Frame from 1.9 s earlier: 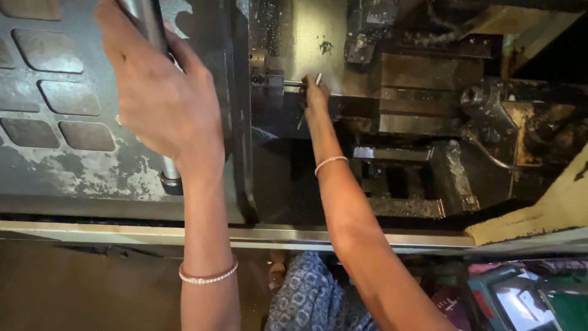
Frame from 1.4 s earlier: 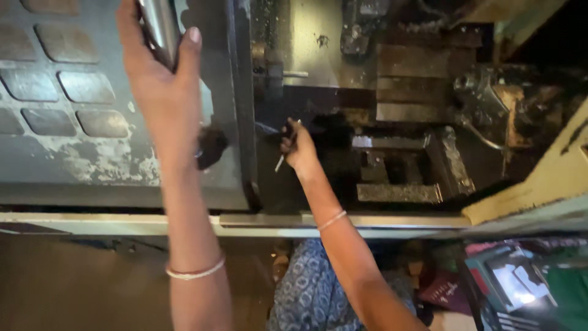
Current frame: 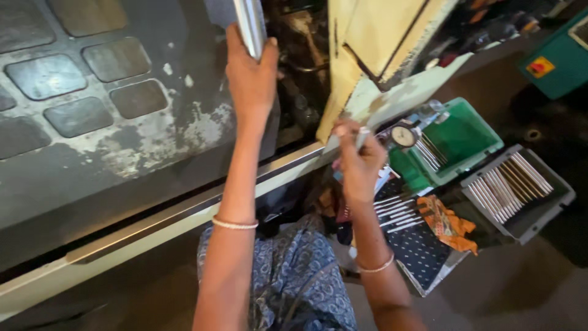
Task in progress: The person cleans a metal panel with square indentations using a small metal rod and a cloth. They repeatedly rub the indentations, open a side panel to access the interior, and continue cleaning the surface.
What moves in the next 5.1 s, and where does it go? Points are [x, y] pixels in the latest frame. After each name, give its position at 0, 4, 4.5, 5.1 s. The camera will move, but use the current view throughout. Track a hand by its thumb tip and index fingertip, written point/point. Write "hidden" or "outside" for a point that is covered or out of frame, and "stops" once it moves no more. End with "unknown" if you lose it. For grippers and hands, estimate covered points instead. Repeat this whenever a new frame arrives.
gray sliding machine door with square windows: [138, 120] hidden [216, 109] [216, 109]
shiny steel rod: [361, 140] [383, 163] [377, 171] [379, 163]
right hand: [345, 130]/[342, 125] [368, 166]/[371, 165] [361, 179]/[363, 174] [364, 169]/[366, 167]

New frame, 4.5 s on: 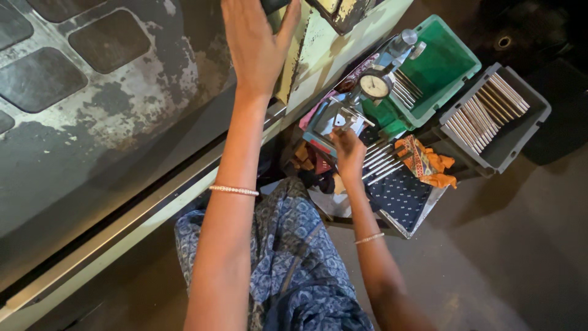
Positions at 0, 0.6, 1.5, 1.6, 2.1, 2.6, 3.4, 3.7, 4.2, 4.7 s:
shiny steel rod: [351, 124] [352, 115] [352, 121] [350, 127] [352, 114] [354, 110] [352, 120] [354, 110] [354, 110] [370, 126]
left hand: [298, 3]/outside [299, 3]/outside [299, 2]/outside [300, 2]/outside [301, 0]/outside [302, 2]/outside outside outside outside [288, 17]/outside
right hand: [334, 136]/[336, 130] [337, 124]/[339, 121] [336, 130]/[338, 127] [334, 136]/[336, 130] [338, 124]/[340, 123] [339, 118]/[342, 115] [337, 128]/[339, 126] [341, 120]/[343, 118] [340, 117]/[342, 116] [361, 129]/[368, 124]

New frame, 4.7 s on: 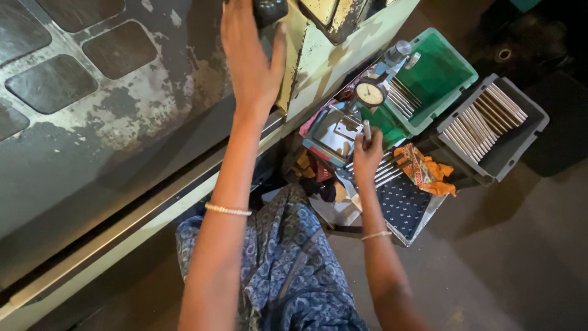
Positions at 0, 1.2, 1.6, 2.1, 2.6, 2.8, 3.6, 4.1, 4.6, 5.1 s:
shiny steel rod: [367, 133] [370, 147] [367, 162] [339, 162] [285, 169] [280, 174] [280, 193] [278, 198] [334, 214] [260, 235]
chained metal snap gauges: [345, 133] [341, 146] [338, 164] [285, 180] [264, 197] [267, 200] [263, 216] [264, 217] [259, 221] [231, 198]
left hand: [282, 27]/outside [337, 152]/[343, 144] [334, 170]/[332, 159] [246, 174]/[259, 175] [261, 184]/[272, 193] [264, 184]/[277, 193] [267, 193]/[277, 196] [269, 195]/[280, 192] [264, 198]/[273, 208] [226, 186]/[242, 186]
right hand: [358, 136]/[365, 131] [359, 148]/[356, 147] [351, 164]/[349, 165] [318, 169]/[319, 169] [303, 171]/[290, 174] [302, 177]/[288, 174] [297, 205]/[289, 188] [296, 210]/[289, 197] [301, 222]/[310, 216] [254, 232]/[256, 219]

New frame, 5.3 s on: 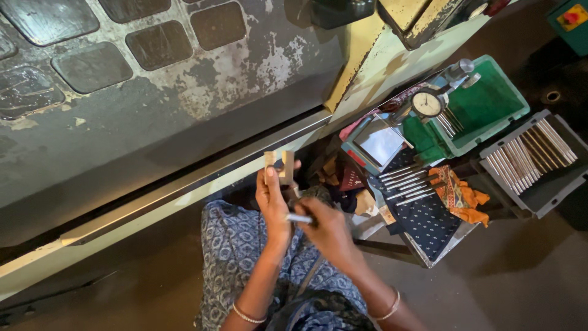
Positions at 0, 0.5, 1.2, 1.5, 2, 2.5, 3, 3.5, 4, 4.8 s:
shiny steel rod: [300, 219] [365, 182] [316, 179] [320, 184] [326, 192] [313, 206] [322, 178] [291, 197] [352, 163] [391, 120]
chained metal snap gauges: [280, 172] [307, 190] [313, 188] [317, 187] [325, 186] [316, 192] [302, 192] [297, 192] [325, 186] [316, 200]
left hand: [269, 169]/[281, 167] [273, 172]/[286, 186] [303, 168]/[316, 189] [313, 170]/[323, 186] [319, 172]/[327, 186] [307, 175]/[306, 195] [286, 173]/[296, 187] [282, 171]/[295, 172] [305, 172]/[312, 164] [310, 182]/[318, 181]
right hand: [298, 216]/[301, 201] [340, 185]/[332, 181] [328, 188]/[328, 182] [333, 195]/[328, 195] [325, 207]/[330, 199] [306, 214]/[305, 210] [309, 187]/[309, 188] [292, 208]/[303, 197] [349, 173]/[348, 175] [394, 126]/[398, 120]

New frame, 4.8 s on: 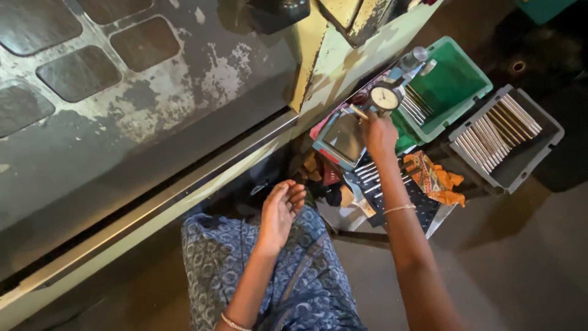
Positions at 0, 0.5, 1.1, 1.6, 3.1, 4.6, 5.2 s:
shiny steel rod: [359, 113] [360, 114] [286, 174] [289, 192] hidden hidden hidden
chained metal snap gauges: [291, 204] [293, 204] [285, 188] [279, 198] [365, 199] [353, 183] [353, 183]
shiny steel rod: hidden [392, 190] [392, 190] [392, 190] [392, 190] [374, 196] [361, 214]
left hand: [283, 187]/[292, 184] [287, 186]/[294, 184] [282, 163]/[291, 150] [264, 169]/[294, 159] [370, 199]/[367, 192] [373, 200]/[369, 190] [359, 221]/[357, 215]
right hand: [362, 118]/[366, 112] [359, 122]/[364, 110] [297, 189]/[300, 181] [303, 192]/[292, 207] [439, 123]/[431, 129] [390, 186]/[357, 184] [371, 196]/[360, 202]

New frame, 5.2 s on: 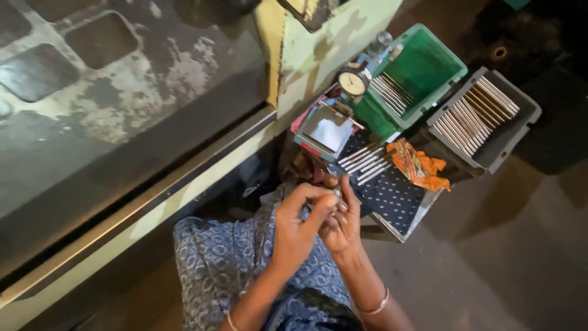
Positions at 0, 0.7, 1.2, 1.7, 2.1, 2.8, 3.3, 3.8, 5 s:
shiny steel rod: [334, 196] [192, 115] [107, 53] [112, 49] [115, 48] stops
left hand: [330, 200]/[329, 195] [45, 86]/[51, 78] [59, 54]/[14, 18] [84, 47]/[16, 2] [88, 46]/[23, 2] [83, 46]/[22, 3] [82, 48]/[28, 4] [81, 47]/[35, 5] [81, 46]/[35, 3]
right hand: [348, 179]/[336, 186] [169, 100]/[148, 97] [87, 44]/[69, 9] [97, 42]/[76, 11] [102, 40]/[81, 11] stops

